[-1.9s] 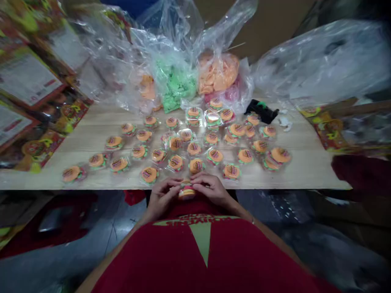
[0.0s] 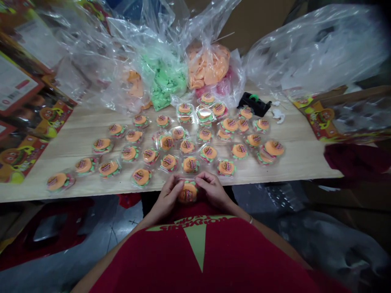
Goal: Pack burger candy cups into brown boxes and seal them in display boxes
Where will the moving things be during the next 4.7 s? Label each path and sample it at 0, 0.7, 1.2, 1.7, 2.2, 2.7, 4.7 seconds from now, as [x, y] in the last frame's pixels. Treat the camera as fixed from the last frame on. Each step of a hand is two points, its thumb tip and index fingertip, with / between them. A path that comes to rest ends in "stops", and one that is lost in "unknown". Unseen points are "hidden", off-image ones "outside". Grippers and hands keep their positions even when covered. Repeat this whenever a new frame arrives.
burger candy cup: [188, 192] [188, 193] [190, 196] [193, 198] [192, 200] [197, 183] hidden
left hand: [184, 182]/[184, 181] [181, 188]/[183, 184] [180, 193]/[181, 192] [187, 192]/[186, 191] [187, 195]/[186, 197] [186, 190]/[183, 192] unknown
right hand: [196, 179]/[198, 184] [195, 181]/[192, 183] [197, 186]/[196, 188] [188, 188]/[192, 192] [191, 191]/[193, 194] [198, 171]/[200, 175] [268, 105]/[268, 109]

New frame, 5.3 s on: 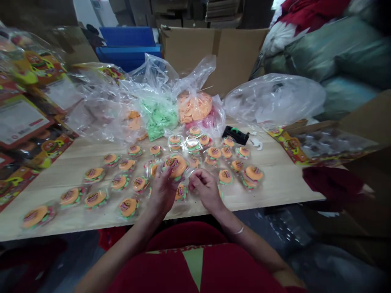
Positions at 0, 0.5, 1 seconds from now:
burger candy cup: [175, 167] [160, 173] [166, 182]
left hand: [172, 166]/[169, 161] [158, 173]/[156, 168] [165, 186]/[160, 179]
right hand: [192, 176]/[192, 182] [176, 180]/[182, 179] [178, 181]/[179, 193]

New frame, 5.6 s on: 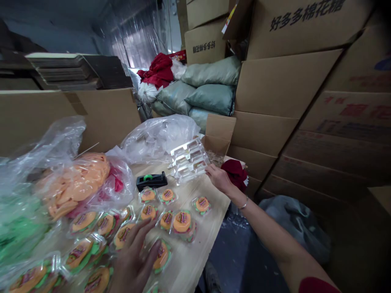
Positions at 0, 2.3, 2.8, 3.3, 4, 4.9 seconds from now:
stack of clear plastic trays: [189, 160] [190, 189] stops
right hand: [207, 173]/[205, 174] outside outside unknown

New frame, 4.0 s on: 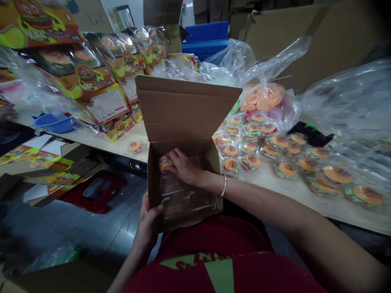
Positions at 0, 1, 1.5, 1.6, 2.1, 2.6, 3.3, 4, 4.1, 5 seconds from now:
brown cardboard box: [185, 163] [144, 161] [242, 170] [259, 172] [253, 172] [254, 173] [255, 173] [251, 168] stops
burger candy cup: [167, 164] [235, 166] stops
burger candy cup: [231, 166] [230, 172] [322, 183] [368, 184] [262, 166] [254, 169] [255, 174] [261, 171] stops
burger candy cup: hidden hidden [189, 159] [189, 159] [189, 159] [189, 159] [189, 159] [187, 157] [197, 157] [233, 179]
burger candy cup: [336, 176] [336, 176] [336, 176] [336, 176] [336, 176] [336, 176] [336, 176] [327, 173] [326, 170] [252, 185]
left hand: [163, 204]/[158, 188] [125, 197]/[130, 188] unknown
right hand: [167, 166]/[167, 160] [228, 170]/[228, 163] [308, 184]/[329, 185] [346, 187]/[383, 181] [268, 176]/[268, 164] [260, 175]/[259, 162] [259, 178]/[260, 168] [326, 163]/[334, 164] [319, 166]/[329, 162] [247, 192]/[250, 175]

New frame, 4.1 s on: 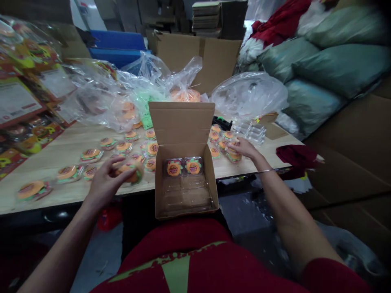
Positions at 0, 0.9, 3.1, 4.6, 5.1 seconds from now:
brown cardboard box: [185, 165] [185, 165] [185, 165] [180, 158] [184, 145]
burger candy cup: [128, 172] [176, 178] [176, 161] stops
burger candy cup: [233, 146] [193, 177] [194, 159] stops
burger candy cup: [33, 190] [33, 190] hidden [172, 194] [175, 169]
burger candy cup: [233, 155] [233, 155] [232, 166] [194, 192] [195, 174]
left hand: [140, 167]/[131, 161] [180, 187]/[174, 173] unknown
right hand: [228, 145]/[233, 141] [191, 184]/[189, 169] [226, 159]/[229, 159] [193, 198]/[192, 184] [195, 174]/[192, 163]

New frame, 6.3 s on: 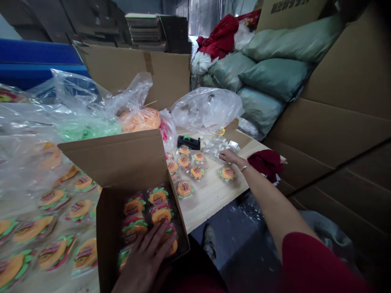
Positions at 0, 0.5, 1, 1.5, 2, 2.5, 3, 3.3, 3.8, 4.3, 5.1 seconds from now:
brown cardboard box: [137, 208] [137, 209] [138, 208] [122, 224] [122, 224] [122, 224] [122, 224] [122, 224] [122, 224] [122, 224] [118, 229]
clear plastic tray: [217, 146] [216, 148] [216, 149] [151, 183] [143, 226] [141, 227] [142, 225] [146, 225] [145, 223] [146, 224] [141, 232]
left hand: [162, 256]/[177, 232] [163, 255]/[177, 232] [163, 253]/[177, 232] [109, 222]/[109, 190] [118, 228]/[98, 203] [119, 227]/[107, 206] [161, 271]/[155, 218] [157, 262]/[152, 222] [157, 252]/[155, 217] [134, 266]/[147, 226] [97, 280]/[108, 243]
right hand: [220, 156]/[222, 160] [221, 155]/[222, 159] [225, 155]/[225, 157] [190, 215]/[190, 219] [169, 262]/[171, 266] [162, 259]/[162, 265] [152, 267]/[154, 252] [151, 207]/[159, 190] [170, 252]/[157, 217] [167, 260]/[157, 220] [171, 262]/[160, 217]

